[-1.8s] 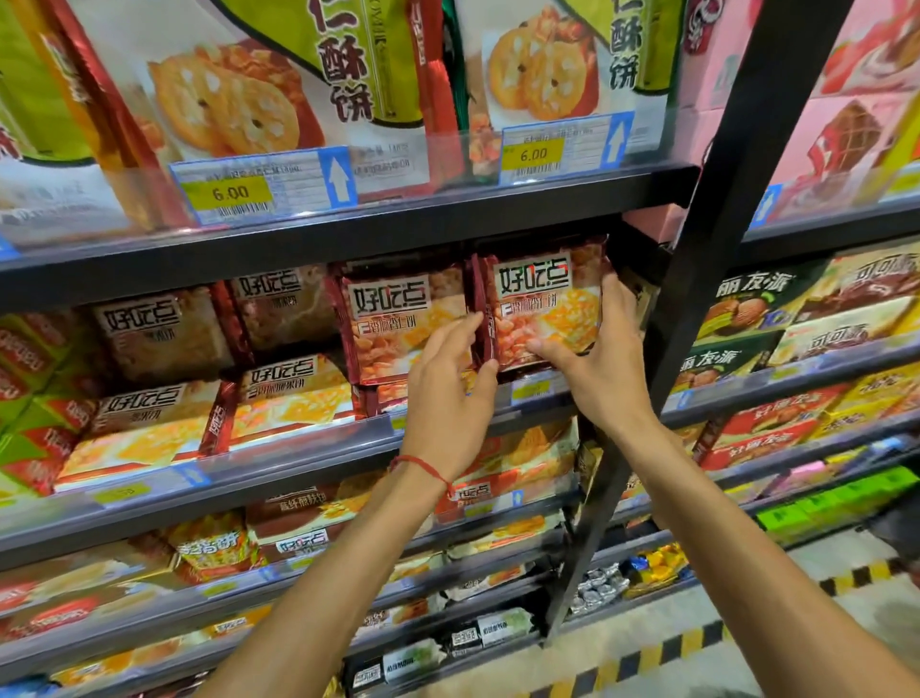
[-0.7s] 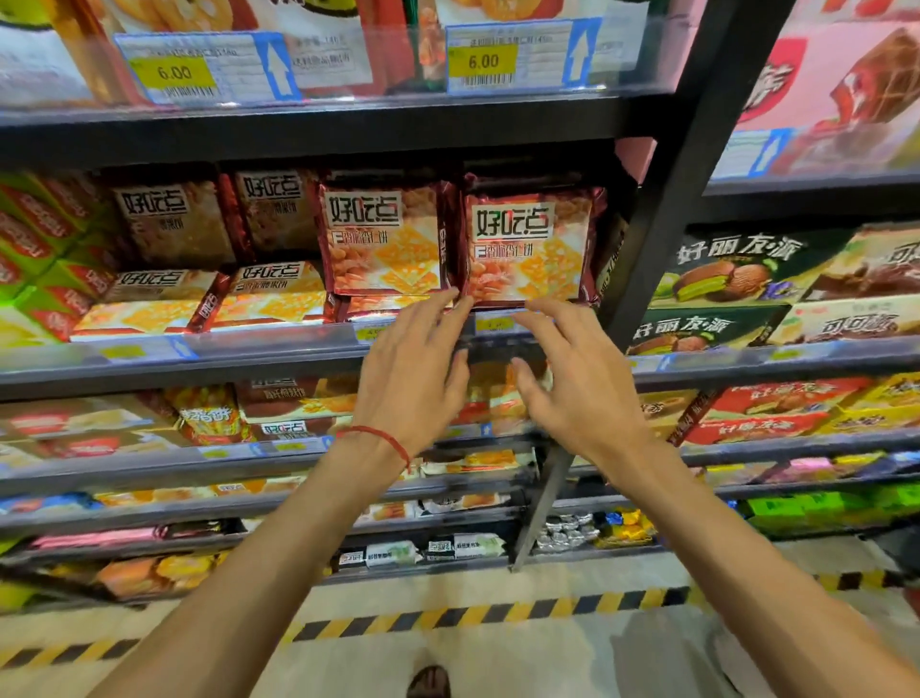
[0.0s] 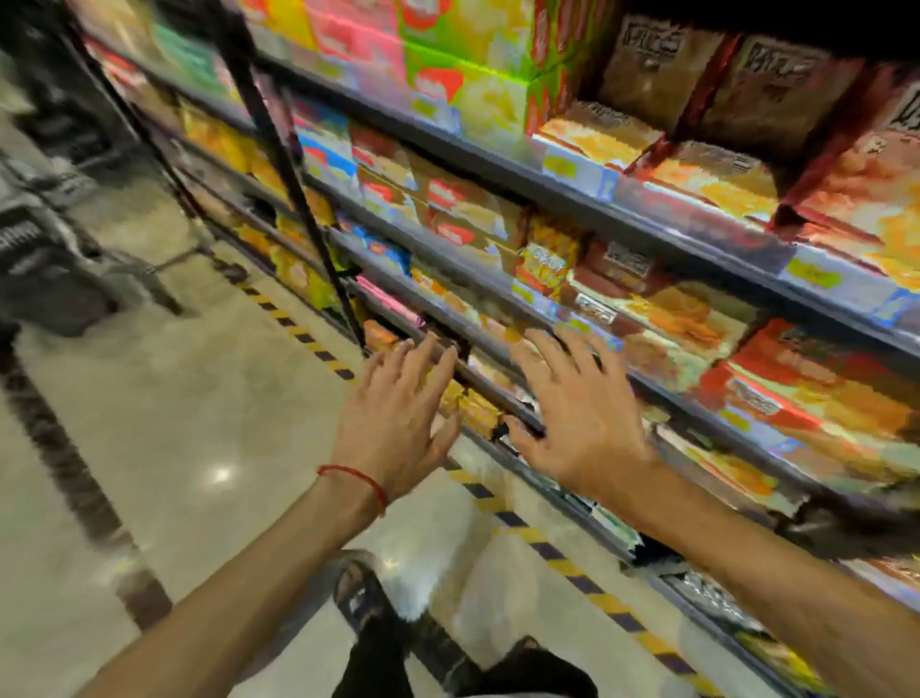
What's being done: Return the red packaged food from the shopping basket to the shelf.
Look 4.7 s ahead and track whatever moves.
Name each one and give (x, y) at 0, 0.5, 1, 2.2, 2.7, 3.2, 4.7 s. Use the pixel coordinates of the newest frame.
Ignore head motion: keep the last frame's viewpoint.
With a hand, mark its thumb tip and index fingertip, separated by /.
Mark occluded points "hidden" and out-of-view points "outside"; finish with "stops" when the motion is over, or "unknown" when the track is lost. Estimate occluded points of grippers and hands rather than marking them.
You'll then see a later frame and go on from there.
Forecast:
left hand: (459, 410)/(449, 351) (124, 401)/(107, 365) outside outside outside outside outside
right hand: (506, 422)/(518, 353) (157, 380)/(167, 330) (12, 300)/(18, 268) outside outside outside outside

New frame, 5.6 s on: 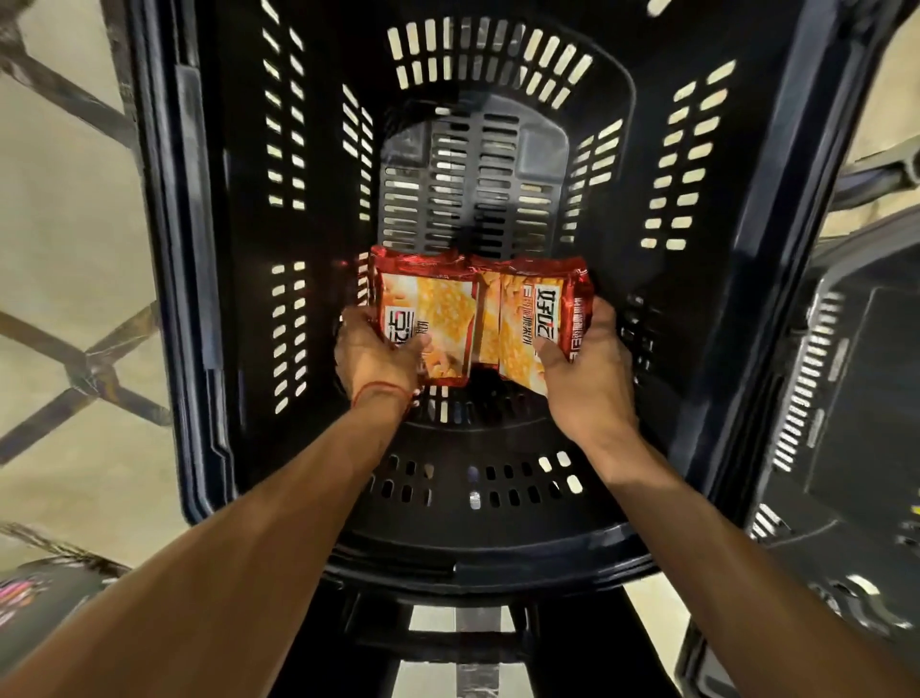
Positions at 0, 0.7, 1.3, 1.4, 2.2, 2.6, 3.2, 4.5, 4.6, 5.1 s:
red and orange biscuit packet: (427, 322) outside hidden hidden hidden hidden hidden outside outside outside
red and orange biscuit packet: (539, 327) outside hidden hidden hidden hidden hidden outside outside outside
left hand: (427, 340)/(375, 318) outside/(414, 618) unknown

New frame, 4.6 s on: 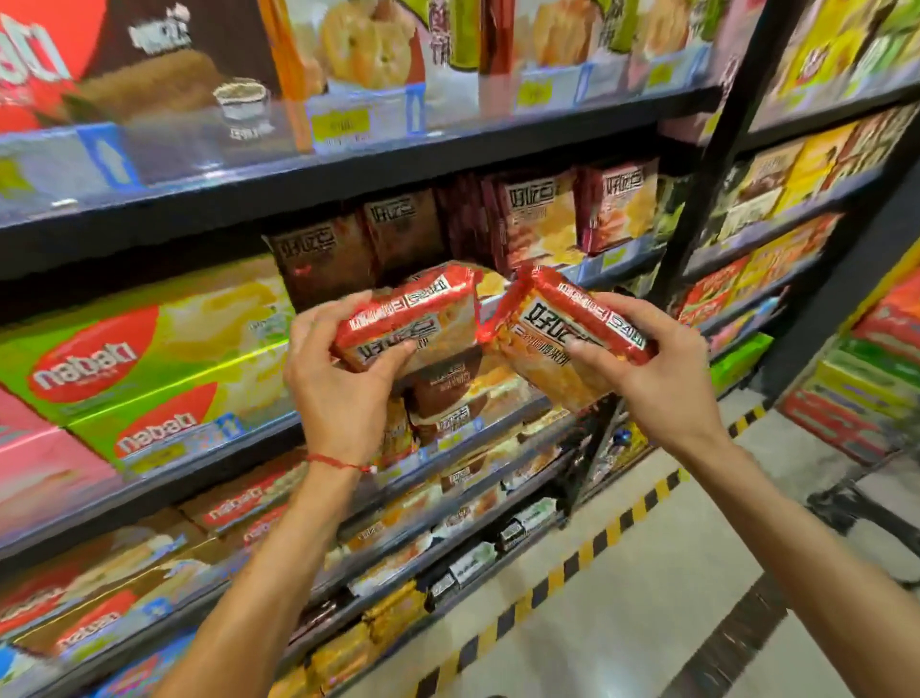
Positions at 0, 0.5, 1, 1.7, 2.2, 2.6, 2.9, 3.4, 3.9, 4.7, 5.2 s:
red and orange biscuit packet: (411, 322) (389, 283) (374, 280) (335, 258) (333, 254) (333, 254) (333, 254) (333, 254) (333, 254) (333, 254) hidden
red and orange biscuit packet: (563, 338) (563, 252) (557, 238) (522, 247) (510, 259) (481, 247) (469, 215) (446, 219) (463, 219) (485, 239) hidden
left hand: (414, 344)/(369, 299) (400, 285)/(340, 275) (394, 303)/(349, 299) (343, 324)/(322, 328) (462, 296)/(442, 257) (448, 260)/(406, 260) (436, 256)/(425, 255) (422, 269)/(392, 245) (436, 272)/(415, 258) (437, 567)/(359, 540) outside
right hand: (571, 342)/(590, 296) (553, 265)/(551, 227) (538, 250)/(535, 209) (503, 250)/(508, 208) (495, 264)/(511, 213) (478, 274)/(494, 230) (473, 249)/(494, 237) (473, 270)/(468, 251) (470, 271)/(456, 250) (470, 507)/(403, 456) outside

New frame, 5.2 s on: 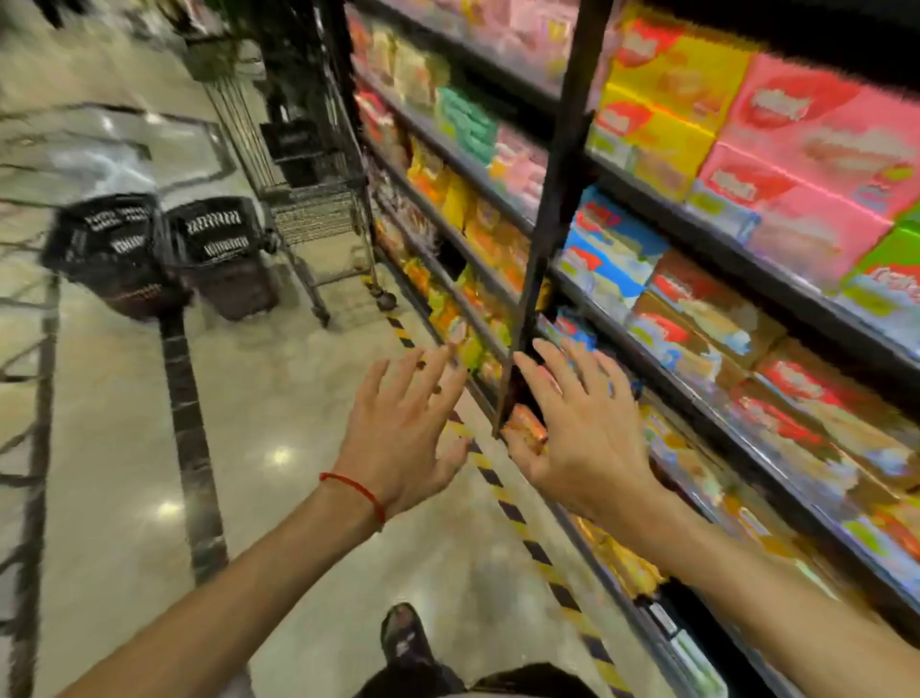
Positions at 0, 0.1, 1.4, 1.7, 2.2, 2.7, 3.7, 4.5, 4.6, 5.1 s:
left hand: (469, 437)/(454, 372) (402, 414)/(387, 358) (44, 176)/(31, 166) outside (23, 142)/(18, 138) (59, 188)/(59, 187) (115, 258)/(115, 258) (114, 261)/(112, 261) (115, 262)/(111, 262) (135, 282)/(121, 287)
right hand: (505, 427)/(522, 360) (436, 398)/(456, 334) (80, 159)/(85, 140) (38, 132)/(47, 118) (56, 130)/(60, 121) (84, 176)/(90, 169) (147, 277)/(173, 275) (147, 271)/(159, 270) (148, 265)/(160, 264) (157, 264)/(169, 262)

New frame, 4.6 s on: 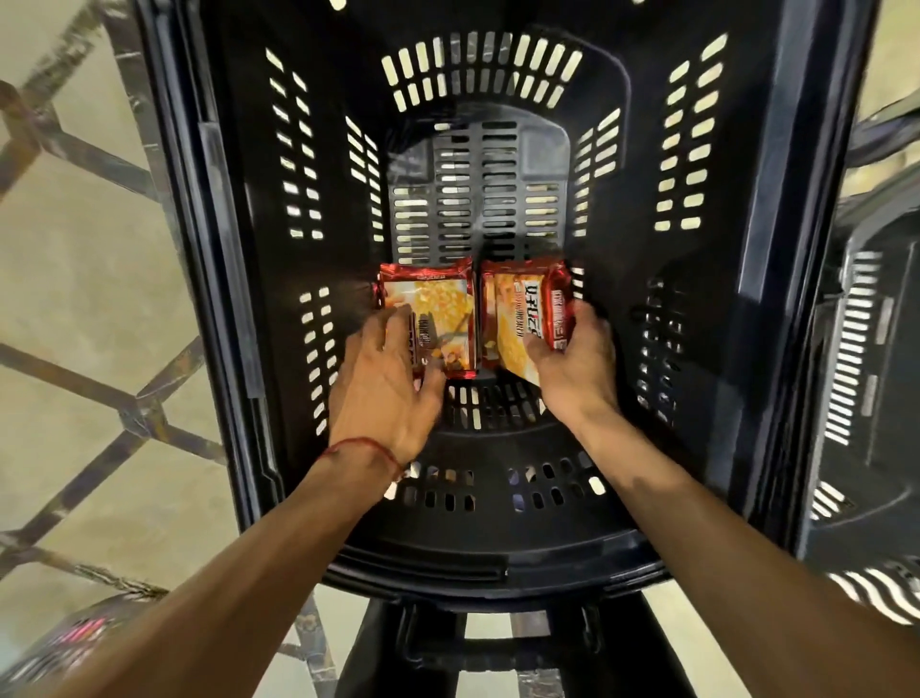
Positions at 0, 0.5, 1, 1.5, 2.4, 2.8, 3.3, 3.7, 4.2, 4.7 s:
red and orange biscuit packet: (428, 319) (451, 325) (465, 332) (560, 514) hidden hidden hidden hidden hidden hidden
red and orange biscuit packet: (528, 319) (561, 318) (561, 327) (865, 587) hidden hidden hidden hidden hidden outside
left hand: (439, 354)/(405, 301) (457, 340)/(400, 313) (487, 342)/(437, 340) (615, 569)/(486, 484) unknown
right hand: (531, 335)/(556, 301) (561, 336)/(587, 297) (563, 348)/(594, 307) outside unknown

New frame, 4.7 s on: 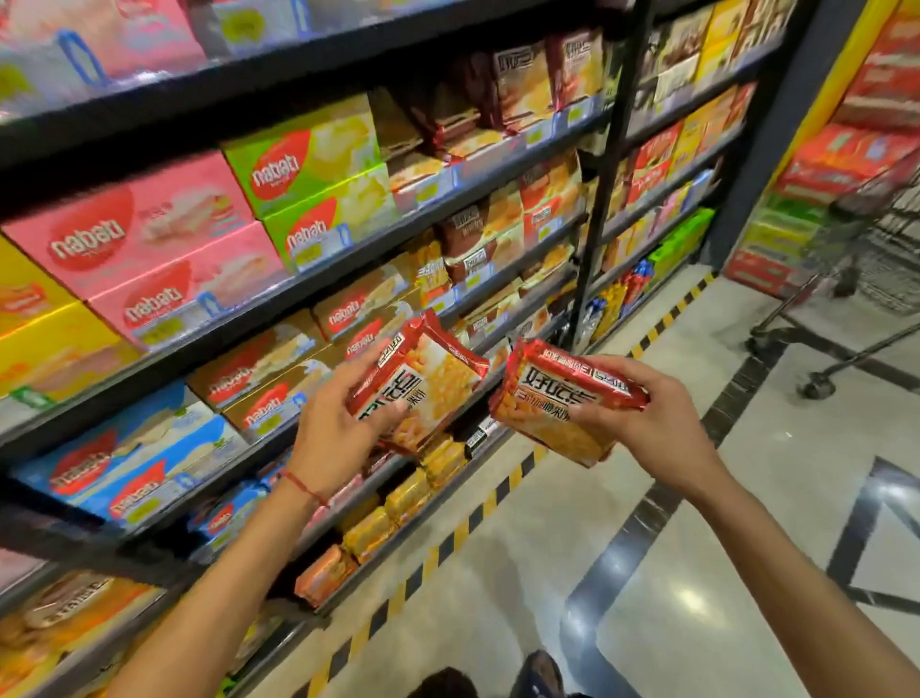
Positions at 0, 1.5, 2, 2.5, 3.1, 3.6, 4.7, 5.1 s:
red and orange biscuit packet: (418, 383) (407, 138) (398, 141) (383, 137) (375, 138) stops
red and orange biscuit packet: (565, 402) (523, 92) (509, 93) (500, 94) (495, 105) (470, 97) stops
left hand: (408, 403)/(391, 337) (409, 142)/(397, 119) (431, 160)/(392, 148) (402, 156)/(397, 170) (487, 134)/(458, 114) (457, 137)/(434, 116) (459, 138)/(457, 142) (501, 191)/(472, 172)
right hand: (574, 410)/(583, 361) (527, 99)/(518, 65) (509, 93)/(499, 62) (499, 95)/(500, 65) (500, 131)/(504, 92) (488, 122)/(495, 104) (507, 134)/(487, 114) (530, 170)/(508, 150)

